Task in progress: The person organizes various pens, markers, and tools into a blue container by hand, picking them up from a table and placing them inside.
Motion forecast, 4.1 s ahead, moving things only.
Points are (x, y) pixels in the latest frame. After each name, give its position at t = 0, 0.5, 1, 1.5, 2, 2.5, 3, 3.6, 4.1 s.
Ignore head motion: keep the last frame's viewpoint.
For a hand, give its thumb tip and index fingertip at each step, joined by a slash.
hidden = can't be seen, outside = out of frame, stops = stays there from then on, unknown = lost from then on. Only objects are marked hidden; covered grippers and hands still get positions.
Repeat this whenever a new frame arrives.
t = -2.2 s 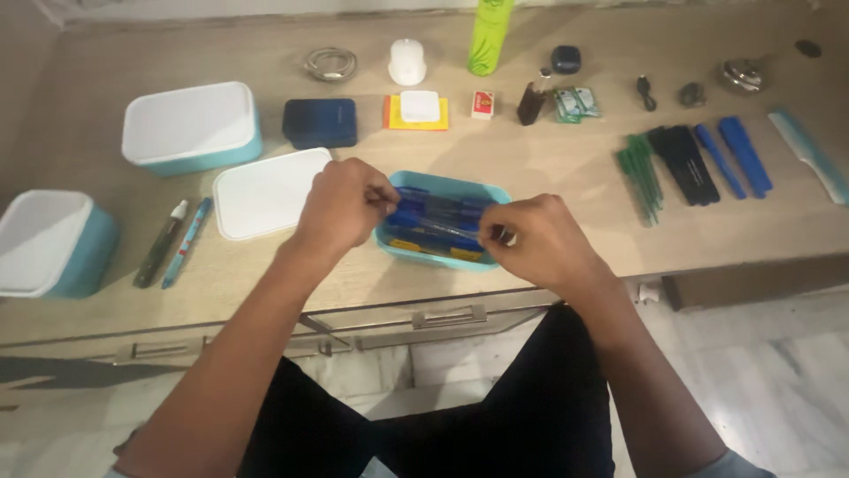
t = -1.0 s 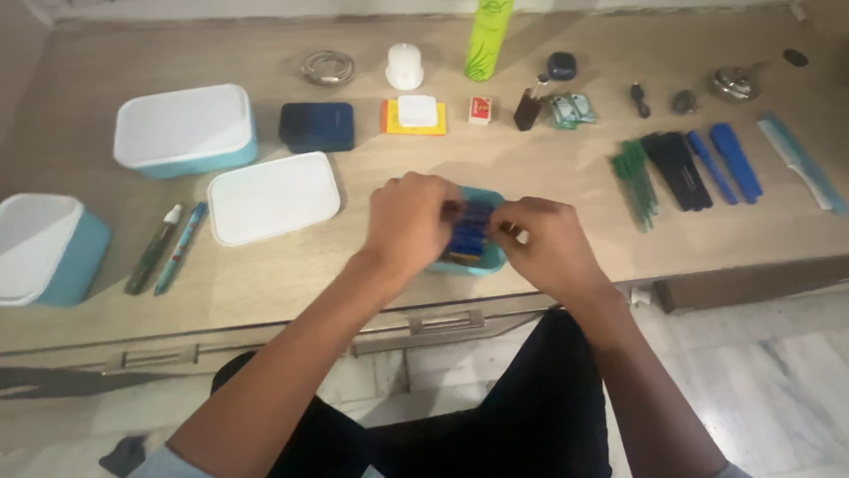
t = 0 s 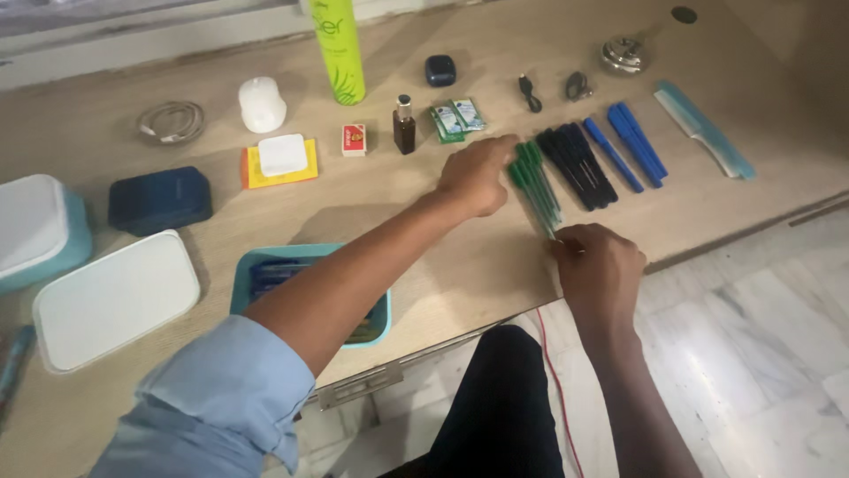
open light blue container: (312, 295) (312, 295) (312, 295) (312, 295) (312, 295) (312, 295) (312, 295) (317, 301) (366, 281)
clear pen with green cap: (532, 200) (533, 202) (527, 186) (464, 194) (309, 280) (299, 317) (308, 339) (299, 344) (345, 325)
left hand: (492, 183)/(513, 139) (508, 183)/(515, 147) (491, 150)/(494, 139) (410, 175)/(407, 153) (244, 281)/(240, 260) (248, 312)/(247, 294) (250, 332)/(263, 325) (241, 320)/(228, 285) (288, 299)/(288, 261)
right hand: (558, 242)/(561, 235) (554, 242)/(555, 238) (568, 222)/(569, 216) (516, 221)/(526, 208) (363, 296)/(363, 271) (353, 320)/(342, 307) (348, 337)/(339, 324) (340, 340)/(331, 334) (383, 313)/(373, 306)

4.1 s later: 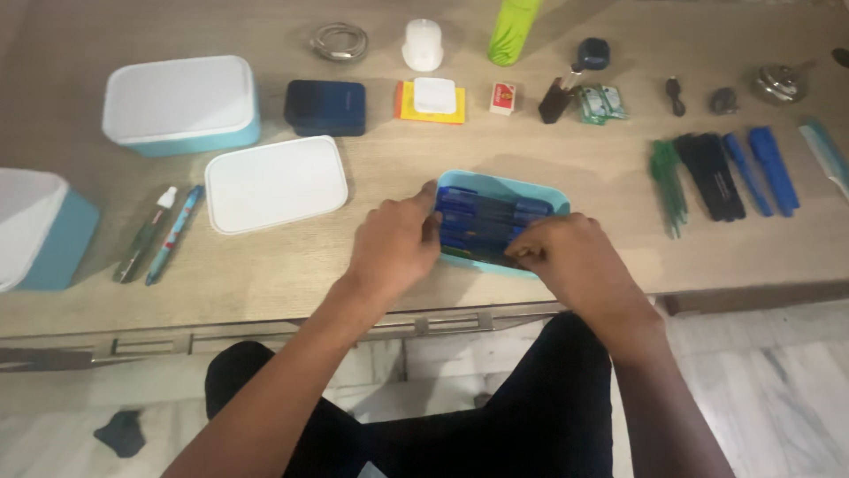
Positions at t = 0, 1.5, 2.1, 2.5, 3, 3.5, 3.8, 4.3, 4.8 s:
open light blue container: (501, 222) (585, 232) stops
clear pen with green cap: (478, 255) (578, 265) (578, 265) (578, 265) hidden hidden hidden hidden hidden
clear pen with green cap: hidden (683, 197) (625, 199) (599, 234) (593, 251) (593, 255) stops
left hand: (436, 216)/(438, 183) (658, 162)/(662, 148) (565, 188)/(570, 174) (539, 231)/(541, 213) (547, 236)/(548, 224) (554, 235)/(556, 225) (579, 211)/(583, 206) (633, 159)/(645, 151) (628, 164)/(650, 131)
right hand: (521, 252)/(511, 244) (708, 229)/(708, 230) (684, 219)/(693, 209) (655, 247)/(661, 234) (642, 259)/(640, 247) (645, 268)/(637, 254) (652, 248)/(652, 238) (697, 237)/(703, 233) (697, 237)/(694, 231)

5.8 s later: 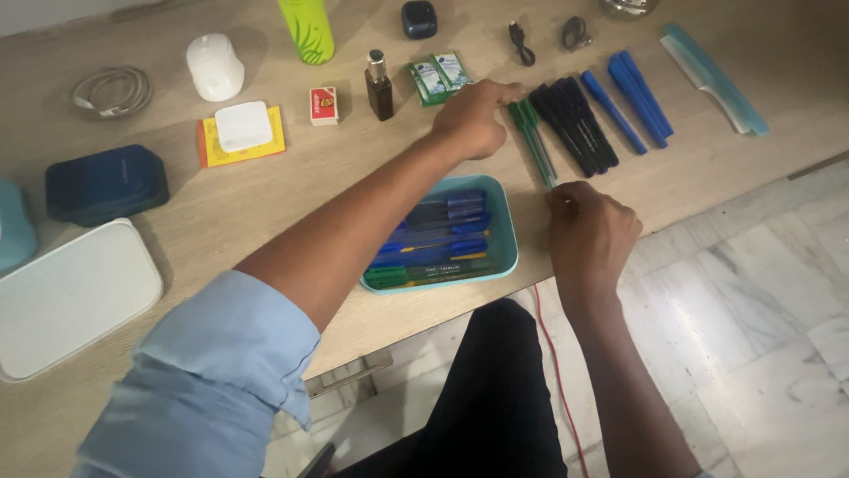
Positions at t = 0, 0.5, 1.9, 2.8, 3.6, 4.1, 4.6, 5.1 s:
clear pen with green cap: (529, 145) (521, 148) (421, 222) (411, 261) (394, 280) (378, 289) (376, 289) hidden
left hand: (489, 126)/(526, 88) (490, 103)/(491, 94) (431, 197)/(446, 190) (402, 236)/(424, 219) (377, 247)/(384, 255) (361, 264)/(366, 267) (352, 266)/(364, 270) (481, 126)/(496, 110)
right hand: (561, 197)/(557, 192) (572, 196)/(565, 191) (399, 237)/(416, 225) (435, 257)/(435, 244) (419, 264)/(422, 251) (410, 268)/(414, 259) (412, 269)/(410, 258) (549, 198)/(554, 189)

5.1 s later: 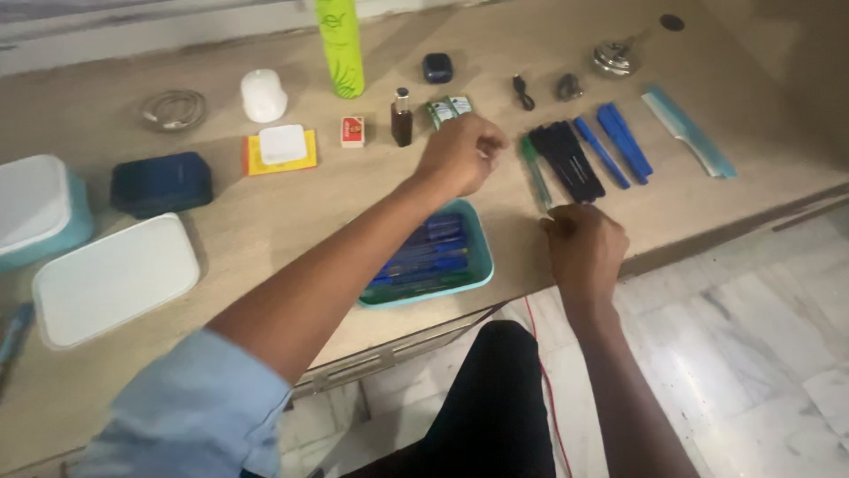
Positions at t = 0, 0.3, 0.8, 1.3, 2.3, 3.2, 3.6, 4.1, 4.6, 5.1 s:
clear pen with green cap: (535, 174) (535, 174) (538, 164) (534, 173) (445, 214) (422, 247) (416, 256) (412, 280) hidden hidden
left hand: (492, 157)/(505, 144) (506, 156)/(513, 127) (508, 152)/(527, 125) (518, 160)/(529, 149) (434, 172)/(431, 168) (401, 252)/(402, 240) (387, 263)/(399, 255) (377, 280)/(391, 280) (384, 262)/(395, 258) (490, 169)/(497, 169)
right hand: (551, 220)/(555, 212) (556, 215)/(554, 207) (553, 206)/(551, 201) (548, 203)/(548, 201) (447, 228)/(453, 208) (423, 247)/(427, 242) (441, 257)/(437, 239) (434, 280)/(437, 266) (452, 251)/(450, 241) (550, 200)/(551, 187)

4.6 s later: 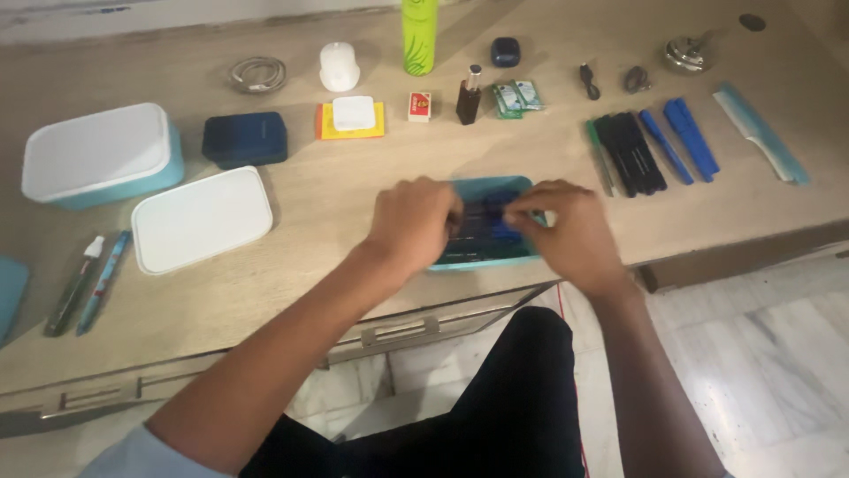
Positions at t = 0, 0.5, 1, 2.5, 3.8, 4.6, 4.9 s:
clear pen with green cap: (601, 157) (600, 152) (586, 138) (465, 209) hidden hidden hidden
left hand: (443, 226)/(455, 223) (552, 149)/(559, 149) (589, 139)/(571, 130) (447, 205)/(440, 190) (528, 150)/(532, 146) (590, 145)/(609, 83) (586, 107)/(597, 88)
right hand: (513, 219)/(511, 210) (608, 185)/(611, 172) (598, 177)/(607, 174) (511, 227)/(500, 212) (632, 180)/(630, 170) (647, 184)/(644, 178) (660, 183)/(655, 175)

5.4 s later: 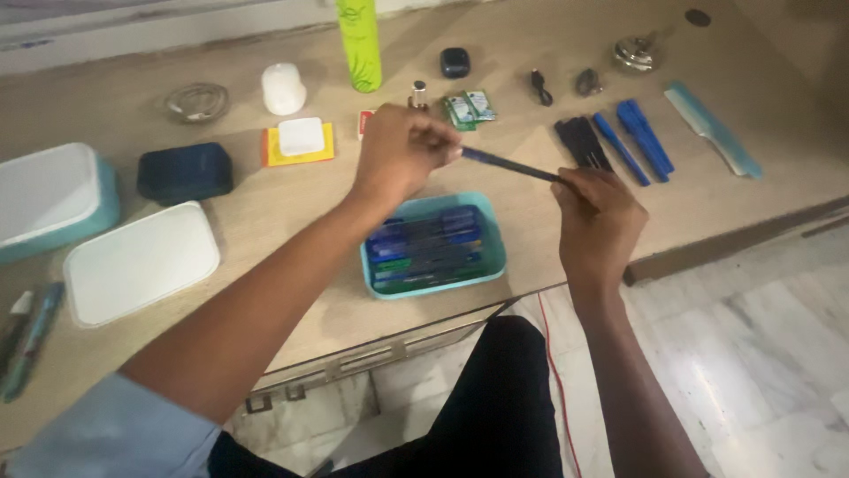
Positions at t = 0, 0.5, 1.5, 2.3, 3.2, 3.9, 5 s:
black pen: (511, 165) (435, 230) (431, 261) stops
black pen: hidden (573, 162) (573, 162) (573, 162) (573, 162) (576, 157) (468, 166)
left hand: (457, 153)/(456, 139) (383, 245)/(380, 229) (381, 275)/(385, 261) (370, 274)/(378, 275) (542, 172)/(541, 119) (558, 163)/(559, 80) (412, 147)/(407, 159)
right hand: (557, 187)/(566, 172) (487, 233)/(486, 215) (480, 255)/(473, 246) (476, 263)/(469, 254) (603, 201)/(603, 187) (601, 199)/(599, 190) (535, 171)/(524, 163)

